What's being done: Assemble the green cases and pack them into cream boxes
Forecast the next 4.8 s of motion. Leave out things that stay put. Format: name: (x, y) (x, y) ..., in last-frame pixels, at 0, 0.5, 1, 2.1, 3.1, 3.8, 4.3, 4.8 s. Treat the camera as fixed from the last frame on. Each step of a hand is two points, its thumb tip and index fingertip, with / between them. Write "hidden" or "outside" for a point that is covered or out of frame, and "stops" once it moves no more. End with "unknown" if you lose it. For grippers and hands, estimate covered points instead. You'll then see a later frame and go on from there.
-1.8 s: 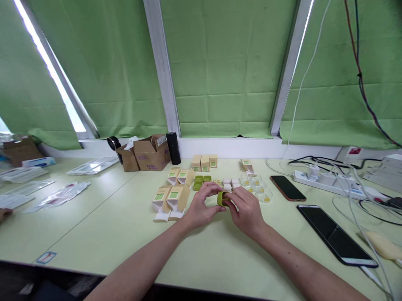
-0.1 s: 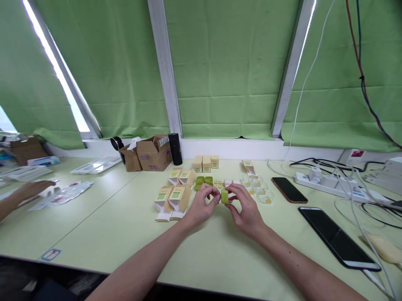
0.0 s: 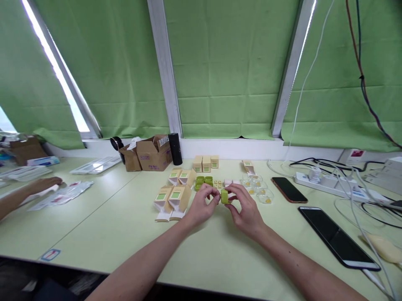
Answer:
left hand: (220, 196)/(218, 201) (219, 195)/(218, 200) (217, 195)/(216, 200) (222, 203)/(224, 187) stops
right hand: (230, 203)/(224, 190) (229, 202)/(224, 190) (230, 201)/(225, 190) (231, 201)/(224, 195) (230, 201)/(221, 196) (230, 201)/(223, 193) (233, 189)/(229, 196) (235, 187)/(230, 198)

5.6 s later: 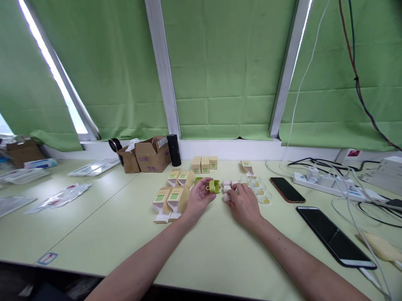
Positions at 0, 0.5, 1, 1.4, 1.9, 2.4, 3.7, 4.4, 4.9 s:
green case cap with gold loop: (214, 186) (213, 186) (213, 186) (215, 189) (218, 192) stops
white plastic insert: (227, 197) (230, 188) (232, 191) (230, 190) (227, 193) (227, 195) (224, 198) stops
left hand: (217, 195)/(211, 180) (216, 194)/(210, 179) (217, 195)/(211, 180) (219, 197)/(214, 182) (221, 201)/(219, 187) (222, 204)/(220, 189) (225, 200)/(228, 190) (224, 196)/(227, 184) (224, 196)/(226, 184)
right hand: (231, 198)/(228, 196) (235, 187)/(229, 190) (232, 196)/(232, 187) (228, 195)/(227, 186) (228, 194)/(225, 190) (226, 194)/(223, 194) (226, 202)/(220, 190) stops

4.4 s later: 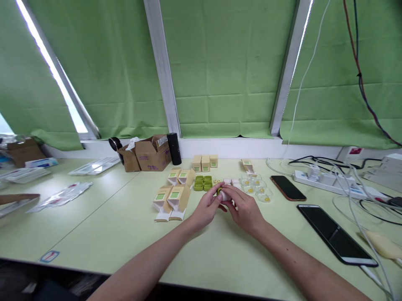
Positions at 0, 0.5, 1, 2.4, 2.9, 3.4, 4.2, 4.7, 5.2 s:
green case cap with gold loop: (219, 192) (218, 192) (217, 191) (217, 194) (219, 191) (219, 191) (224, 193) (220, 188) (210, 180)
white plastic insert: (223, 196) (221, 196) (221, 195) (219, 195) (222, 194) (222, 192) hidden hidden (216, 185)
left hand: (225, 194)/(228, 182) (224, 194)/(226, 182) (225, 194)/(224, 183) (229, 197)/(226, 185) (225, 194)/(226, 184) (226, 198)/(225, 182) (220, 199)/(227, 186) (221, 194)/(220, 184) (214, 182)/(216, 187)
right hand: (227, 199)/(219, 189) (227, 198)/(219, 190) (227, 198)/(218, 189) (227, 198)/(219, 192) (226, 200)/(221, 183) (227, 197)/(223, 185) (230, 186)/(227, 195) (231, 186)/(228, 197) (268, 191)/(264, 189)

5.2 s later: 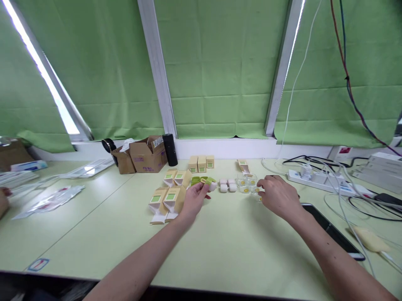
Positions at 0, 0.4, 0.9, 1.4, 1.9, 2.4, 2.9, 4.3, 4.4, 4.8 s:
green case cap with gold loop: (206, 181) (205, 181) (204, 179) (203, 180) (205, 182) (206, 182) (206, 183) (214, 187) (215, 189) (215, 191)
clear case shell with yellow dot: (257, 194) (256, 194) (220, 204) (225, 190) (224, 194) (222, 195) (220, 193) (219, 198) stops
left hand: (210, 183)/(212, 188) (206, 182)/(210, 186) (206, 181)/(208, 186) (204, 180)/(207, 184) (206, 182)/(208, 187) (208, 183)/(210, 187) (209, 184)/(210, 188) (217, 190)/(215, 192) (217, 191)/(215, 191) (219, 193)/(217, 190)
right hand: (263, 191)/(259, 189) (271, 198)/(265, 199) (231, 210)/(222, 203) (231, 186)/(222, 186) (226, 194)/(223, 183) (220, 195)/(222, 186) (222, 200)/(224, 186) (221, 199)/(224, 190) (221, 199)/(224, 190) (217, 203)/(220, 190)

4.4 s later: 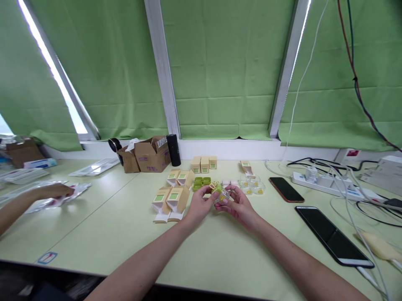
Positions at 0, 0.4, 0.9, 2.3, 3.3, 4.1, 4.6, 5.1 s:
green case cap with gold loop: (217, 189) (218, 192) (221, 192) (222, 190) (219, 198) (222, 205) stops
clear case shell with yellow dot: (222, 197) (223, 199) (222, 198) (229, 193) (220, 205) (222, 212) stops
cream box with green label: (246, 167) (246, 167) (246, 167) (246, 167) (246, 167) (245, 165) (223, 155) (209, 174)
left hand: (220, 191)/(217, 192) (222, 194)/(219, 190) (222, 197)/(217, 186) (221, 193)/(216, 185) (220, 207)/(223, 195) (222, 203)/(222, 193) (210, 182)/(213, 182) (207, 180)/(210, 178)
right hand: (223, 200)/(227, 191) (220, 203)/(222, 190) (220, 201)/(225, 186) (228, 193)/(229, 182) (243, 181)/(239, 178) (246, 172)/(244, 173) (234, 177)/(224, 167) (229, 203)/(221, 199)

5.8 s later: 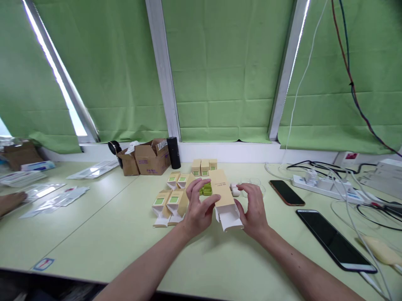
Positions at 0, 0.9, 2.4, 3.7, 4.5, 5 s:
cream box with green label: (222, 194) (214, 182) (222, 189) (222, 191) (224, 190) (226, 188)
left hand: (211, 199)/(218, 197) (212, 191)/(199, 175) (218, 202)/(218, 187) (220, 198)/(220, 191) (222, 201)/(222, 189) (229, 217)/(223, 183)
right hand: (238, 199)/(237, 188) (237, 200)/(235, 186) (234, 198)/(228, 188) (231, 201)/(228, 188) (232, 198)/(229, 188) (233, 196)/(232, 186)

